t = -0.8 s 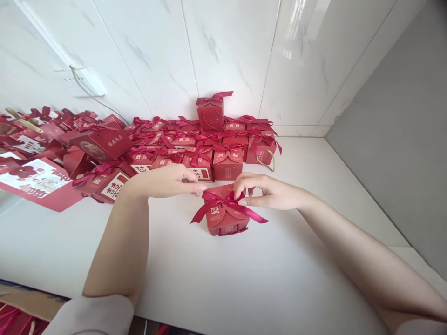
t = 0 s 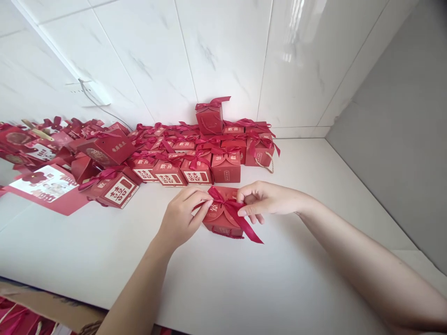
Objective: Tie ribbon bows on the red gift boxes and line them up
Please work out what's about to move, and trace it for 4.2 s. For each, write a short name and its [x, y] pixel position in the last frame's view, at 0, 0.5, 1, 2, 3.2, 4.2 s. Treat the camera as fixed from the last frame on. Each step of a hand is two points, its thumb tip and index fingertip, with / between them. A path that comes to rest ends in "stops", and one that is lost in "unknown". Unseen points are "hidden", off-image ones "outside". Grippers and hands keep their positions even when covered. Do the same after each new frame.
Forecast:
left hand: [208, 202]/[211, 204] [209, 204]/[197, 219] [212, 213]/[198, 226] [205, 216]/[195, 229] [209, 222]/[198, 235] [205, 209]/[210, 203]
right hand: [237, 213]/[247, 213] [235, 200]/[248, 205] [236, 201]/[248, 207] [237, 207]/[250, 213] [237, 207]/[247, 213] [237, 189]/[239, 202]

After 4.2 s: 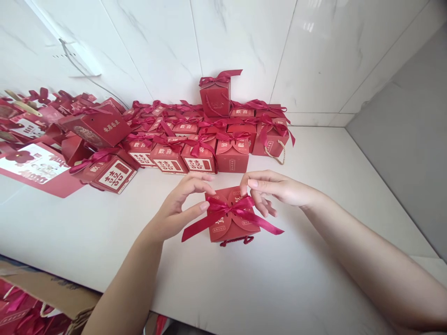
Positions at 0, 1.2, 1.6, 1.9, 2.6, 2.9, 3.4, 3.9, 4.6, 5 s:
left hand: [207, 203]/[213, 197] [215, 201]/[207, 209] [215, 199]/[208, 209] [216, 196]/[209, 207] [212, 199]/[206, 212] [215, 200]/[211, 213] [216, 200]/[208, 214] [214, 202]/[203, 215] [227, 205]/[226, 207] [229, 210]/[227, 213]
right hand: [246, 182]/[245, 197] [253, 217]/[270, 223] [257, 226]/[274, 229] [263, 231]/[281, 224] [275, 217]/[271, 209] [249, 205]/[245, 201] [240, 206]/[257, 211] [241, 211]/[262, 213] [241, 211]/[253, 211] [238, 206]/[251, 209]

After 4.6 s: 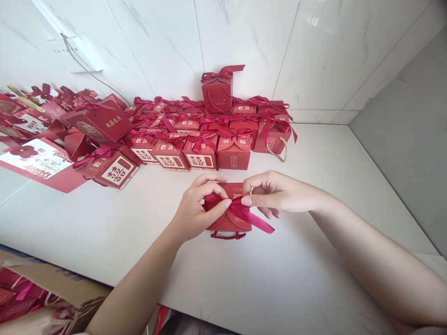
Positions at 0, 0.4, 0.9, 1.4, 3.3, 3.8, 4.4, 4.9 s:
red gift box with ribbon bow: [229, 208] [230, 212] [228, 210] [216, 188] [225, 184] [211, 179] [206, 174] [201, 170]
left hand: [228, 200]/[227, 203] [229, 205]/[228, 208] [214, 242]/[211, 166] [208, 211]/[195, 154] [210, 207]/[205, 166] [209, 200]/[197, 161] [204, 194]/[187, 157] [200, 189]/[179, 153]
right hand: [242, 206]/[254, 206] [239, 201]/[252, 204] [242, 177]/[239, 171] [240, 207]/[233, 162] [230, 206]/[237, 162] [244, 200]/[240, 163] [239, 184]/[243, 182] [248, 177]/[251, 175]

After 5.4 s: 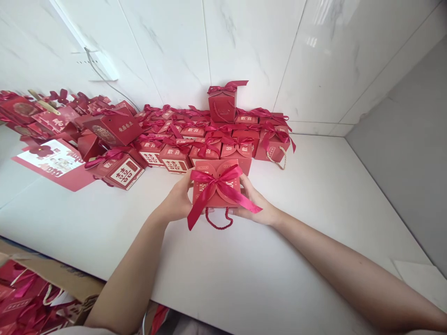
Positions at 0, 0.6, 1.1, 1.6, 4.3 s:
red gift box with ribbon bow: [217, 184] [223, 187] [224, 187] [224, 191] [216, 187]
left hand: [210, 212]/[209, 179] [215, 211]/[212, 170] [215, 211]/[213, 171] [216, 211]/[210, 167] unknown
right hand: [229, 213]/[233, 167] [230, 214]/[229, 182] [230, 214]/[229, 182] unknown

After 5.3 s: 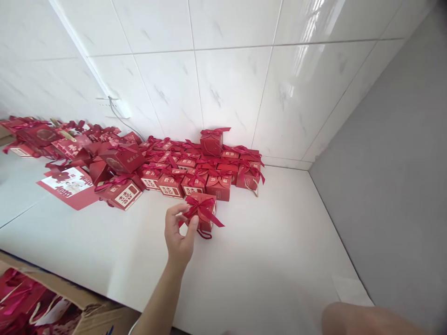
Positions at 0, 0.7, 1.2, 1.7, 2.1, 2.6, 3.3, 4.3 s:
red gift box with ribbon bow: [201, 212] [199, 213] [200, 215] [201, 213] [198, 211] [226, 207] [224, 207] [220, 205]
left hand: [195, 216]/[187, 205] [176, 205]/[176, 200] [195, 224]/[183, 206] [209, 232]/[177, 210] [202, 222]/[182, 203] [213, 207]/[219, 197] [211, 206]/[216, 196] [201, 198]/[223, 208]

